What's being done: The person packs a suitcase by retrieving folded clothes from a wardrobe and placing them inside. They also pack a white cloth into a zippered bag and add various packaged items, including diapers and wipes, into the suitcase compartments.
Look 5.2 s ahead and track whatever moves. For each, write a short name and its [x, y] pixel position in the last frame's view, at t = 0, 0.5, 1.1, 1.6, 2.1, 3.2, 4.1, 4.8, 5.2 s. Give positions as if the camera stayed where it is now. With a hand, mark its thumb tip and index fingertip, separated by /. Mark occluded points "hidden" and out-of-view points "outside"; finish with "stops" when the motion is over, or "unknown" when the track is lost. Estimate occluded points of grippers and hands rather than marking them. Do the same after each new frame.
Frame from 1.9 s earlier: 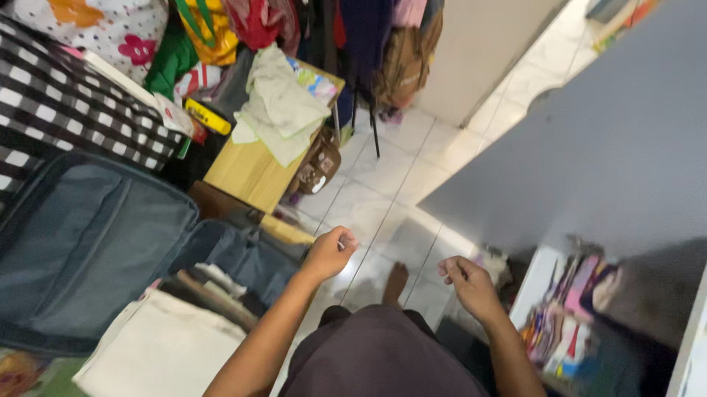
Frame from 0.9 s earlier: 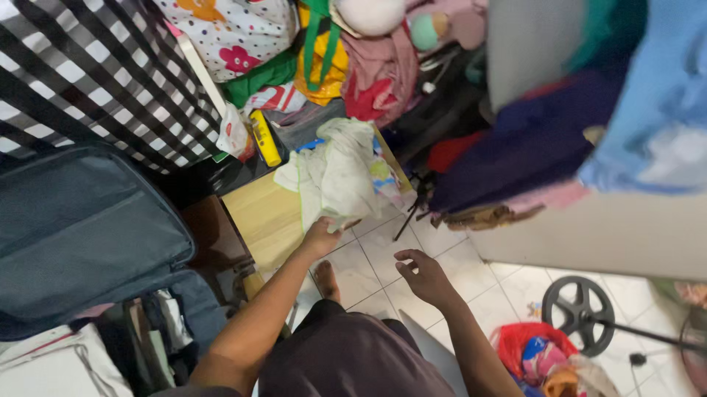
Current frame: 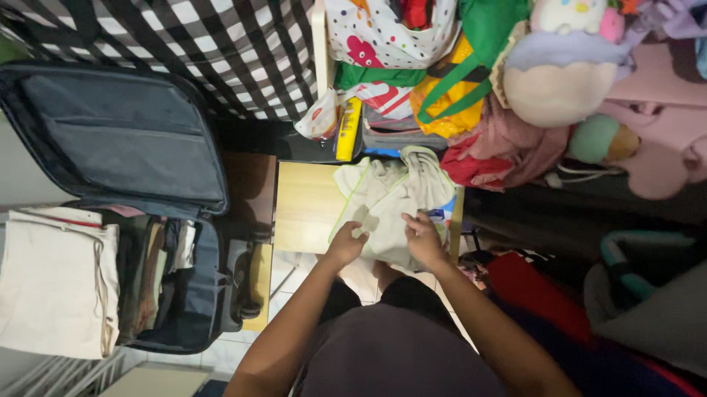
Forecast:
white cloth with green trim: [392, 204] [325, 225] [247, 287] [243, 268] [238, 280] [228, 252] [206, 209] [229, 255] [185, 242]
left hand: [367, 232]/[358, 223] [327, 214]/[341, 206] [264, 261]/[279, 238] [233, 252]/[239, 233] [213, 265]/[213, 249] [117, 270]/[87, 257] outside [75, 208]/[80, 203] [106, 186]/[131, 180]
right hand: [405, 227]/[402, 216] [328, 284]/[314, 287] [298, 240]/[290, 224] [256, 250]/[245, 240] [291, 242]/[289, 231] [337, 210]/[339, 195] [558, 67]/[552, 60] [330, 162]/[320, 149] [186, 241]/[156, 214]

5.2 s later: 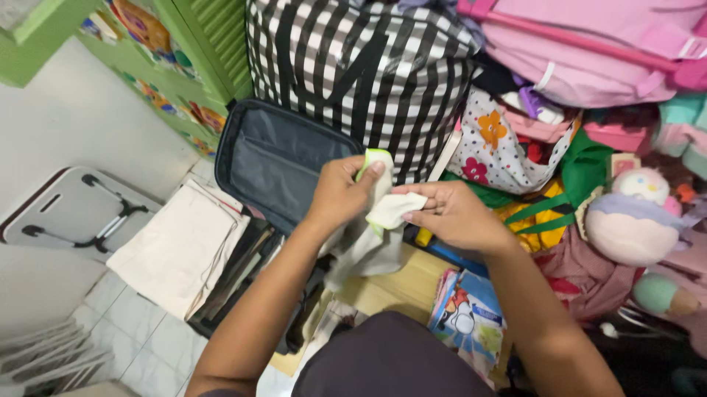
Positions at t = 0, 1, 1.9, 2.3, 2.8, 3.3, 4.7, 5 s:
white cloth with green trim: [376, 226] [392, 228] [311, 170] [331, 160] [357, 190] [387, 209] [385, 199] [406, 202]
left hand: [379, 165]/[382, 170] [406, 170]/[410, 160] [153, 66]/[177, 69] [171, 70]/[195, 70] [166, 100]/[186, 99] [361, 122]/[367, 130] [334, 145]/[338, 142] [340, 160]/[345, 157]
right hand: [405, 218]/[389, 195] [400, 141]/[415, 164] [460, 175]/[468, 154] [518, 167]/[526, 155] [571, 192]/[573, 180] [461, 168]/[454, 162] [472, 203]/[462, 198] [479, 210]/[475, 191]

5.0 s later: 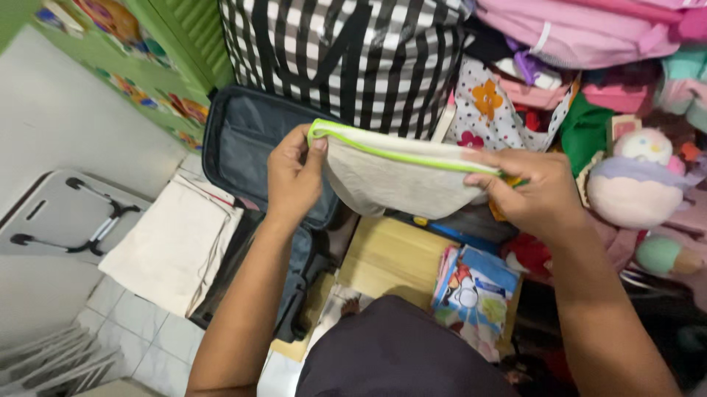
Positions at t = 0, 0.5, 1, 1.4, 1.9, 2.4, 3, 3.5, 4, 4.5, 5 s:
white cloth with green trim: [398, 176] [433, 220] [421, 241] [426, 258] [448, 236] [416, 273] [404, 278] [414, 288] [420, 285] [422, 288] [427, 294]
left hand: [325, 137]/[330, 133] [382, 157]/[385, 153] [395, 207]/[395, 200] [384, 238]/[385, 237] [396, 190]/[400, 185] [365, 297]/[369, 293] [362, 292]/[363, 291] [388, 250]/[388, 249] [396, 287]/[376, 265] [389, 281]/[388, 266] [394, 290]/[398, 270]
right hand: [474, 179]/[470, 160] [512, 206]/[516, 196] [474, 245]/[475, 237] [475, 280]/[475, 273] [531, 234]/[532, 228] [455, 343]/[455, 337] [438, 323]/[440, 317] [456, 280]/[460, 273] [435, 300]/[438, 297] [448, 298]/[457, 291] [455, 320]/[463, 292]

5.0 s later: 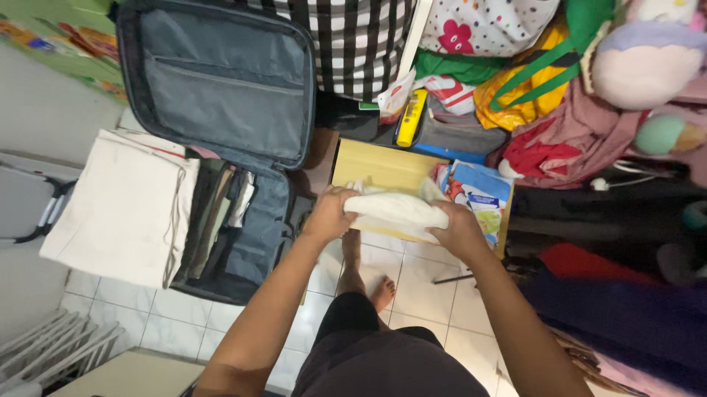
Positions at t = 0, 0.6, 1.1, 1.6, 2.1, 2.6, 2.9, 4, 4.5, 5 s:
white cloth with green trim: [395, 212] [383, 229] [362, 136] [353, 99] [338, 99] [260, 26] [214, 51] [211, 115] [192, 109] [202, 110]
left hand: [361, 215]/[361, 195] [348, 220]/[339, 194] [348, 173]/[337, 151] [330, 168]/[323, 156] [280, 115]/[274, 83] [244, 110]/[241, 96] [245, 110]/[246, 102] [240, 115]/[240, 92] [248, 128]/[220, 104] [292, 133]/[284, 117]
right hand: [428, 230]/[432, 202] [431, 196]/[420, 192] [367, 136]/[371, 118] [361, 105]/[367, 93] [349, 100]/[349, 95] [271, 47]/[272, 31] [224, 54]/[224, 29] [213, 97]/[209, 98] [263, 124]/[252, 99] [387, 94]/[384, 74]

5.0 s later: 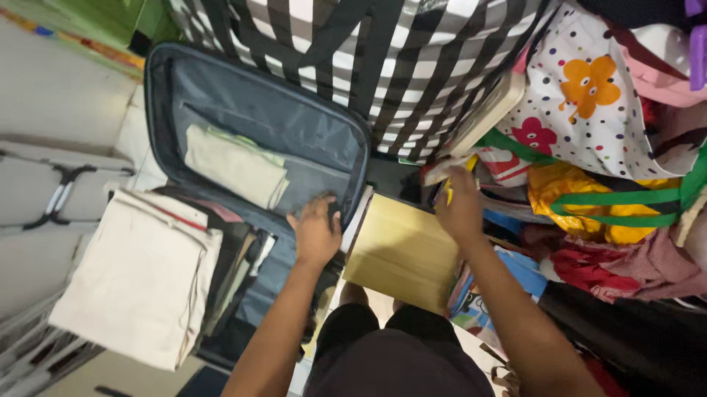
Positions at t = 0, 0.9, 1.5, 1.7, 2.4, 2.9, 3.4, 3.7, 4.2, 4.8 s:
white and red pouch: [440, 173] [448, 188] [376, 164] [316, 153] [329, 191] [317, 190] [314, 189] [322, 188] [311, 193] [311, 193]
yellow tube: [462, 174] [462, 174] [462, 174] [462, 174] [462, 174] [462, 174] [462, 174] [461, 191] [461, 173] [423, 232]
left hand: [335, 218]/[329, 198] [324, 205]/[324, 181] [307, 187]/[305, 180] [300, 195]/[299, 188] [293, 200]/[302, 191] [297, 184]/[304, 174] [311, 186]/[314, 157] [316, 185]/[315, 156] [301, 194]/[302, 182] [294, 193]/[304, 182]
right hand: [446, 192]/[448, 173] [457, 184]/[462, 190] [413, 162]/[412, 151] [346, 149]/[334, 136] [340, 172]/[336, 164] [341, 173]/[335, 159] [420, 207]/[422, 193] [449, 218]/[453, 211] [437, 193]/[452, 183] [436, 249]/[435, 233]

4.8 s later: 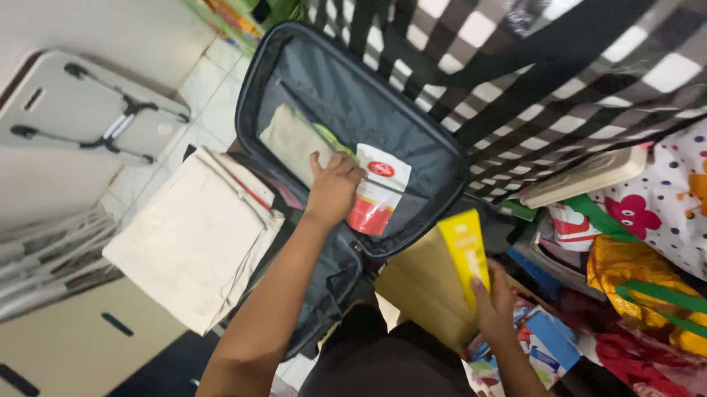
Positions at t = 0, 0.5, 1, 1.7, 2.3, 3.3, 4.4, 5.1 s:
white and red pouch: [378, 190] [378, 190] [378, 190] [378, 190] [378, 190] [376, 208] [348, 171] [355, 191]
yellow tube: [467, 256] [362, 178] [378, 220] [364, 179] [373, 216] [354, 194] [328, 203] [326, 205]
left hand: [349, 185]/[362, 176] [349, 186]/[356, 179] [346, 186]/[356, 180] [347, 186]/[357, 178] [347, 188]/[357, 181] [364, 208]/[360, 184] [362, 211]/[367, 193] [363, 209]/[360, 173]
right hand: [476, 277]/[479, 260] [374, 185]/[370, 167] [400, 199]/[401, 197] [375, 178]/[376, 151] [377, 205]/[375, 204] [369, 163]/[371, 160] [377, 160]/[373, 156] [382, 198]/[371, 169]

